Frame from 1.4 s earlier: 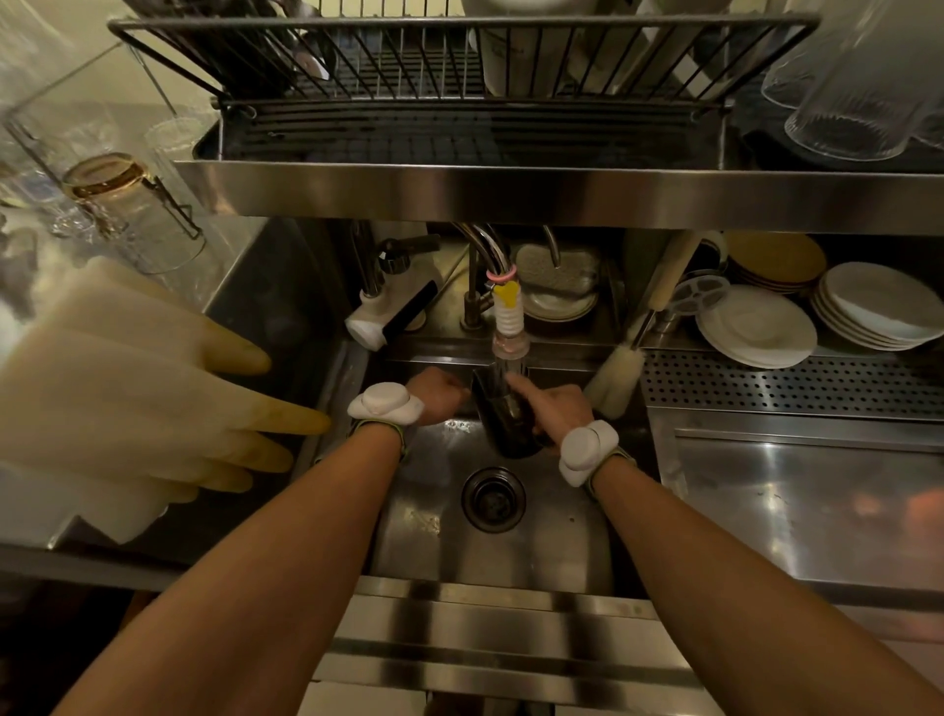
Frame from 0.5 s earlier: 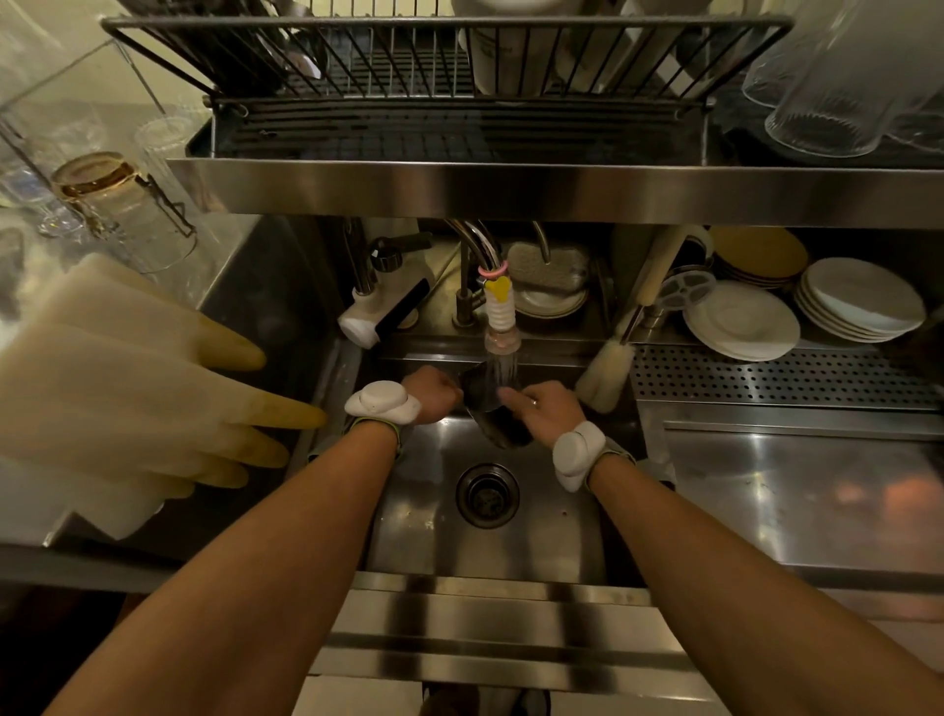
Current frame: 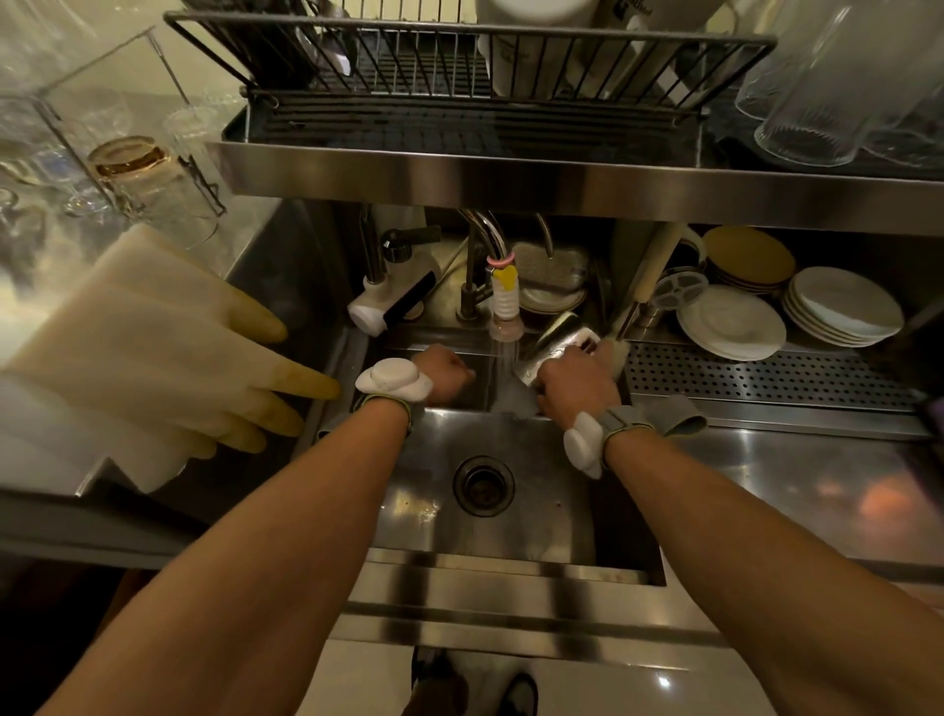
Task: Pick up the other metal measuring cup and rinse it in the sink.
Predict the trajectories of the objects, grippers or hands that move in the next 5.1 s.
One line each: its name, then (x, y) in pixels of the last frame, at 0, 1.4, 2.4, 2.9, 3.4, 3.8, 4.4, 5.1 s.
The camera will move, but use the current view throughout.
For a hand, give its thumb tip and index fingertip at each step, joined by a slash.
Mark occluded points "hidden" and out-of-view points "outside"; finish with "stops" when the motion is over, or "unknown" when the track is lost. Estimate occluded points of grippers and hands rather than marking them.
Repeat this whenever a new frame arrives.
stainless steel measuring cup: (558, 348) (496, 385) (499, 389) (507, 372) (497, 380) (504, 381) (552, 351) (570, 330)
left hand: (472, 369)/(467, 378) (466, 398)/(485, 357) (444, 385)/(452, 387) (440, 384)/(451, 374) (454, 382)/(455, 385) (445, 384)/(455, 380) (459, 378)/(461, 380) (468, 388)/(467, 392)
right hand: (541, 385)/(545, 380) (516, 386)/(525, 409) (537, 386)/(529, 401) (540, 372)/(523, 387) (538, 380)/(514, 387) (513, 373)/(532, 401) (532, 386)/(551, 382) (565, 366)/(567, 364)

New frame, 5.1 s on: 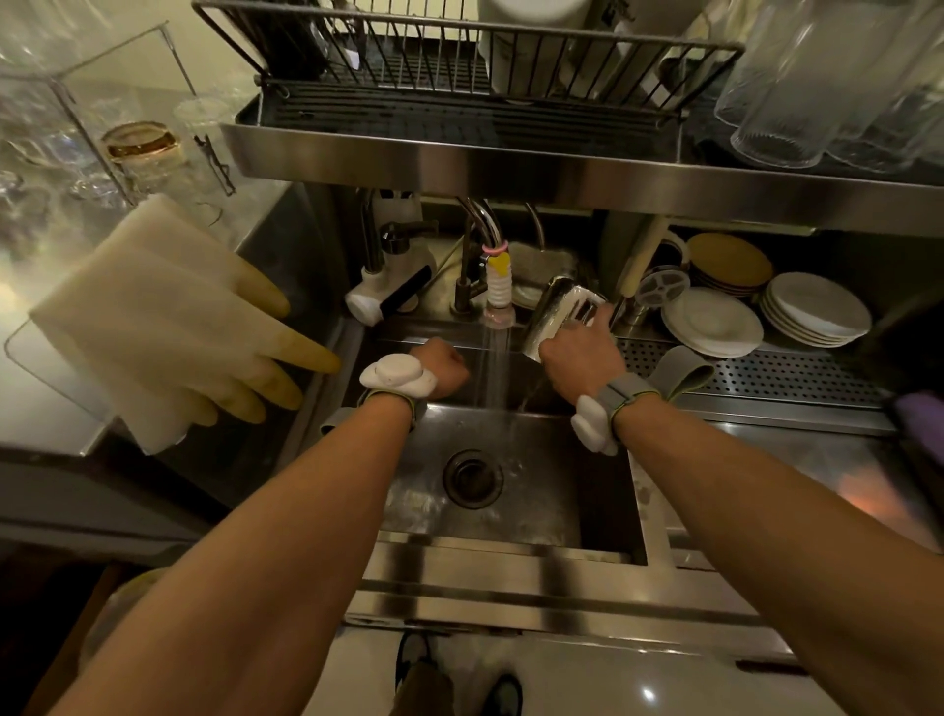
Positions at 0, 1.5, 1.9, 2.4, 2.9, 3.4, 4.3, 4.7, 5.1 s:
stainless steel measuring cup: (561, 317) (489, 369) (489, 360) (499, 365) (497, 360) (487, 376) (490, 362) (497, 366) (499, 357)
left hand: (462, 372)/(461, 377) (483, 335)/(473, 362) (485, 328)/(477, 359) (479, 324)/(481, 349) (480, 324)/(491, 332) (483, 349)/(481, 364) (493, 395)/(482, 344) (485, 390)/(453, 340) (465, 377)/(442, 362)
right hand: (555, 351)/(557, 351) (533, 352)/(522, 359) (521, 336)/(515, 346) (537, 344)/(531, 370) (522, 330)/(501, 392) (496, 354)/(484, 391) (525, 346)/(516, 355) (503, 360)/(515, 383) (510, 356)/(517, 377)

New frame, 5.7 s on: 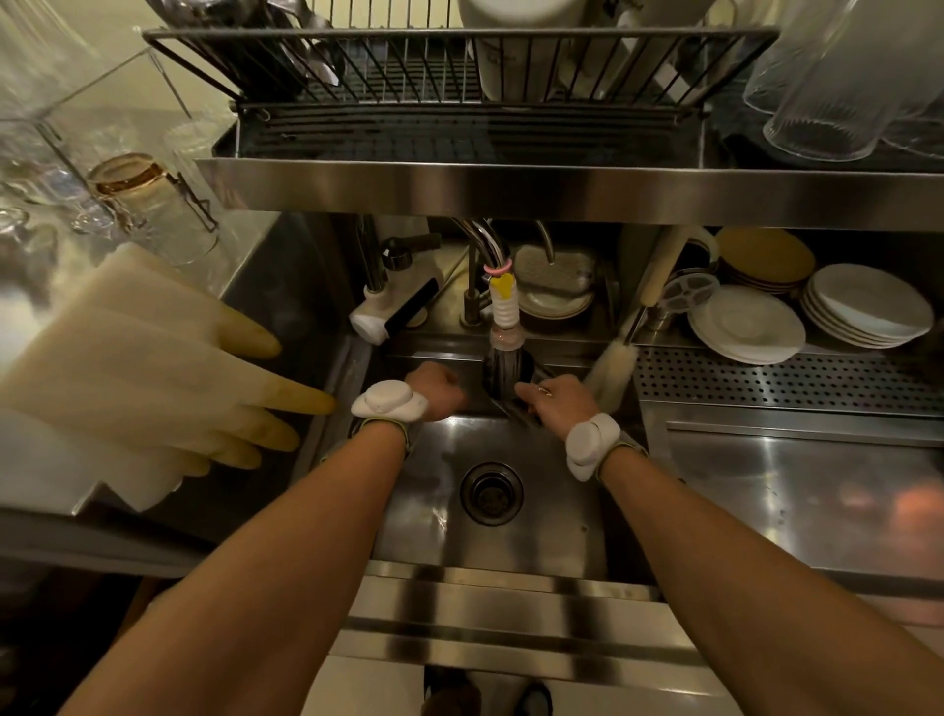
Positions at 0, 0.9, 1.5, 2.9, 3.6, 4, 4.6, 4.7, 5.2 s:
stainless steel measuring cup: (510, 382) (573, 340) (498, 371) (506, 378) (513, 381) (504, 389) (505, 396) (506, 395) (521, 406)
black faucet lever: (416, 244) (416, 244) (416, 244) (416, 244) (416, 244) (416, 244) (417, 247) (412, 250) (412, 264)
left hand: (463, 398)/(465, 394) (470, 405)/(472, 402) (503, 388)/(489, 371) (512, 420)/(483, 343) (453, 417)/(443, 374) (454, 324)/(420, 289) (449, 269)/(419, 241) (456, 280)/(424, 244) (451, 319)/(420, 281)
right hand: (517, 382)/(535, 413) (570, 386)/(569, 383) (506, 420)/(502, 415) (518, 365)/(513, 395) (512, 369)/(523, 409) (516, 362)/(519, 396) (516, 373)/(526, 408) (517, 373)/(524, 410) (536, 388)/(534, 422)

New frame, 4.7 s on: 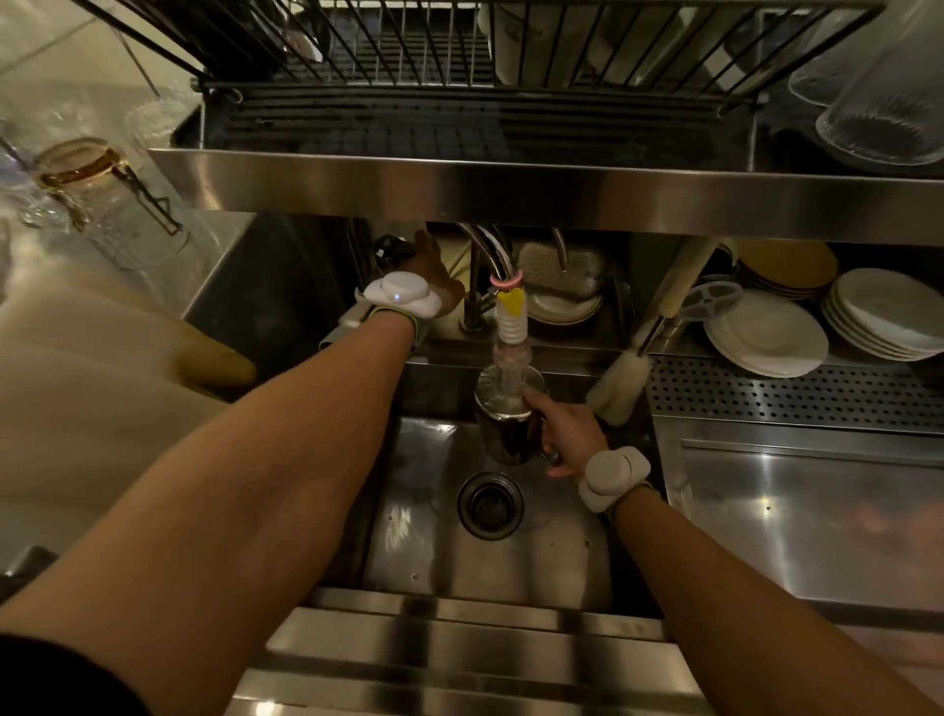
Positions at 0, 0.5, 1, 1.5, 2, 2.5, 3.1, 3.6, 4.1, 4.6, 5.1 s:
stainless steel measuring cup: (510, 412) (527, 426) (539, 470) (529, 441) (517, 465) (527, 451) (529, 434) (518, 447) (519, 451) (528, 431) (526, 435)
left hand: (457, 284)/(421, 243) (451, 330)/(417, 286) (440, 301)/(412, 258) (501, 425)/(501, 448) (497, 460)/(498, 454) (454, 355)/(426, 323) (430, 287)/(417, 265) unknown
right hand: (523, 388)/(530, 427) (545, 407)/(542, 443) (543, 430)/(557, 473) (539, 424)/(547, 452) (528, 460)/(525, 478) (540, 431)/(557, 469) (536, 412)/(549, 447) (526, 425)/(546, 461) (526, 430)/(552, 467) (533, 411)/(556, 446) (532, 413)/(556, 447)

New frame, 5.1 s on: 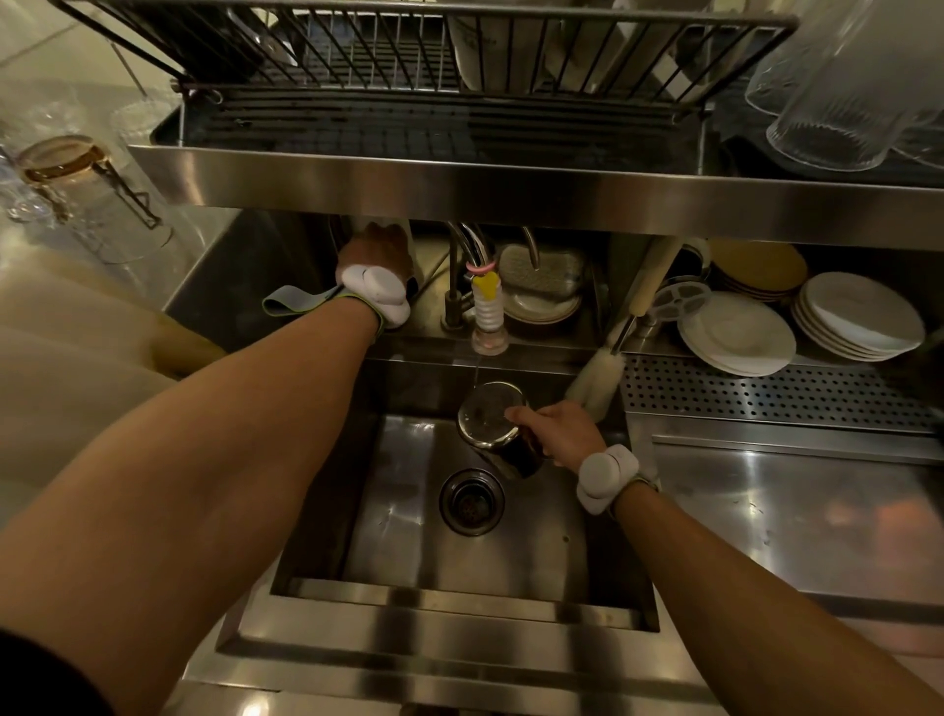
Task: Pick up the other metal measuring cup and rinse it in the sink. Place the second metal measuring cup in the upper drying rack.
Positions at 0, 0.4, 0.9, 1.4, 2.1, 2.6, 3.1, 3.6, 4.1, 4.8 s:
stainless steel measuring cup: (500, 428) (502, 426) (500, 427) (514, 482) (501, 469) (410, 383) outside outside outside outside
left hand: (401, 257)/(383, 239) (401, 249)/(387, 224) (411, 284)/(385, 251) (434, 399)/(416, 404) (430, 422)/(441, 402) (399, 460)/(406, 330) (210, 56)/outside outside outside outside
right hand: (507, 407)/(529, 439) (509, 406)/(533, 439) (514, 404)/(526, 437) (501, 439)/(517, 472) (494, 435)/(536, 474) (419, 343)/(445, 367) outside outside outside outside

